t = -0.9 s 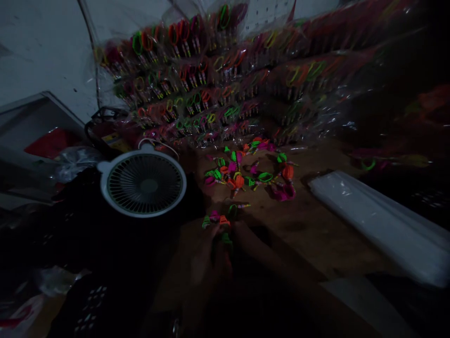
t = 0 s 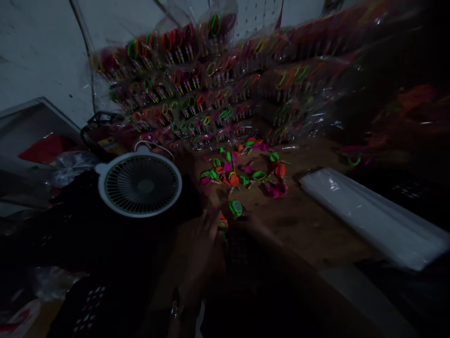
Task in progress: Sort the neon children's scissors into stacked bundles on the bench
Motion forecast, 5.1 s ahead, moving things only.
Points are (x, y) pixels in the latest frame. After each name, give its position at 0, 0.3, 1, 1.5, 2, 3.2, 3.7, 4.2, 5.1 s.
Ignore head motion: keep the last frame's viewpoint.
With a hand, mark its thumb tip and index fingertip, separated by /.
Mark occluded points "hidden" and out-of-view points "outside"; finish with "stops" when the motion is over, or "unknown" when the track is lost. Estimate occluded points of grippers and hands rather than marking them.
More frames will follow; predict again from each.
green toy scissors: (236, 208) (236, 213) (226, 212) (225, 208) stops
orange toy scissors: (233, 179) (233, 179) (233, 179) (233, 179) (238, 214) hidden hidden (228, 220) (228, 220)
magenta toy scissors: (282, 187) (282, 187) (282, 187) (282, 187) (282, 187) hidden (258, 201) (243, 238) (233, 240)
magenta toy scissors: (274, 192) (274, 192) (274, 192) (274, 192) (274, 192) hidden (238, 192) stops
left hand: (217, 231)/(221, 213) (217, 231)/(220, 211) (218, 231)/(220, 211) (218, 228)/(215, 211) (217, 241)/(219, 225) (224, 237)/(234, 215) (225, 233)/(231, 215) (217, 234)/(220, 217) (229, 240)/(220, 219)
right hand: (230, 223)/(230, 221) (230, 222)/(231, 219) (230, 227)/(224, 229) (224, 189)/(229, 190) (237, 231)/(236, 225) (270, 198)/(265, 187) (273, 195)/(266, 191) (237, 251)/(233, 250) (234, 254)/(227, 256)

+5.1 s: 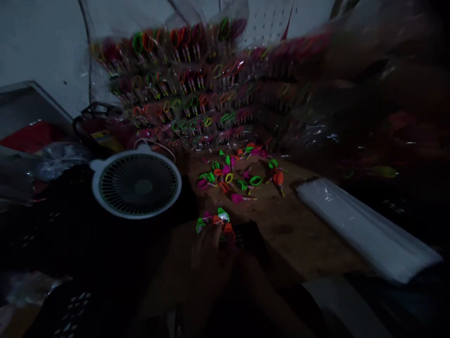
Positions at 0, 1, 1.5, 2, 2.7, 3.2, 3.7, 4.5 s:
magenta toy scissors: (236, 198) (242, 249) (235, 248) (227, 248) (227, 248) hidden hidden hidden
green toy scissors: (256, 180) (256, 180) (256, 180) (251, 187) (241, 231) (231, 237) stops
green toy scissors: (242, 185) (242, 185) (242, 185) (242, 185) (242, 185) (242, 185) (242, 185) (245, 218)
left hand: (228, 248)/(220, 226) (223, 245)/(219, 224) (238, 256)/(230, 232) (227, 249)/(225, 224) (227, 251)/(224, 225) (222, 254)/(221, 234) (224, 250)/(227, 226) (227, 239)/(236, 218)

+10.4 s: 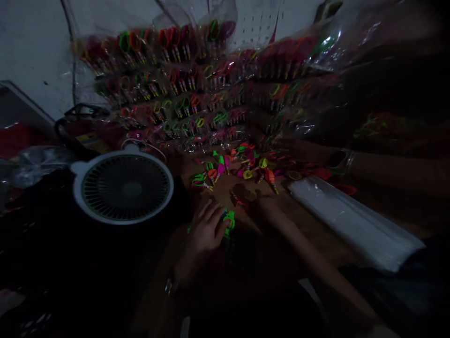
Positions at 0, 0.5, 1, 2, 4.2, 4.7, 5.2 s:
yellow toy scissors: (249, 196) (241, 218) (240, 217) (235, 221) (227, 217) stops
orange toy scissors: (240, 202) (240, 202) (240, 202) (240, 202) hidden (231, 234) (231, 233)
left hand: (227, 222)/(226, 208) (228, 221)/(234, 209) (227, 219)/(233, 209) (228, 224)/(243, 209) (241, 227)/(237, 222) (225, 233)/(235, 213) (226, 234)/(236, 218)
right hand: (253, 204)/(254, 194) (233, 230)/(231, 227) (234, 226)/(230, 224) (236, 227)/(227, 226) unknown

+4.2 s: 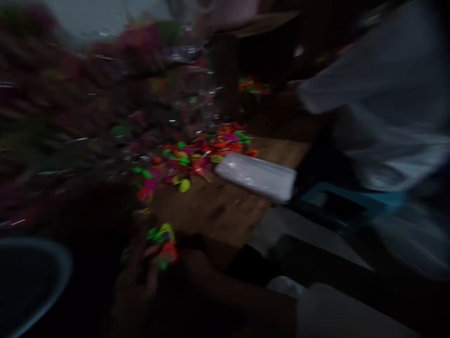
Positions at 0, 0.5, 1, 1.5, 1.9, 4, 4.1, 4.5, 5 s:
orange toy scissors: hidden hidden hidden (183, 224) (174, 267) hidden hidden hidden hidden
heap of neon toy scissors: (191, 158) (191, 158) (191, 158) (191, 158) (191, 158) (122, 200) (112, 210) (109, 219) (109, 219)
left hand: (169, 244)/(169, 238) (143, 270)/(145, 242) (148, 268)/(154, 243) (157, 259)/(146, 238) (158, 255)/(146, 236) unknown

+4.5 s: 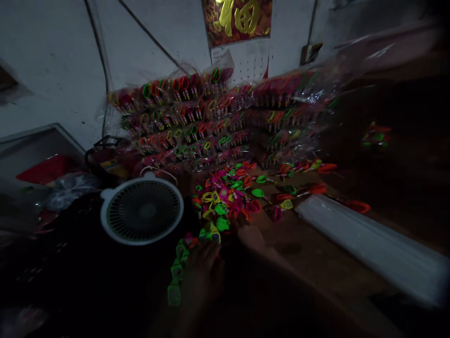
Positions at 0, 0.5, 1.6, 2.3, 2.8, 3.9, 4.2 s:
green toy scissors: (222, 224) (222, 224) (222, 224) (228, 247) (227, 249) stops
green toy scissors: hidden hidden hidden (236, 224) (236, 224) (236, 224) (248, 222)
left hand: (220, 262)/(220, 245) (217, 257)/(219, 243) (216, 257)/(218, 244) (216, 260)/(218, 245) (223, 252)/(231, 235) (225, 251)/(227, 242) (226, 250)/(228, 240)
right hand: (242, 229)/(233, 218) (260, 233)/(252, 216) unknown

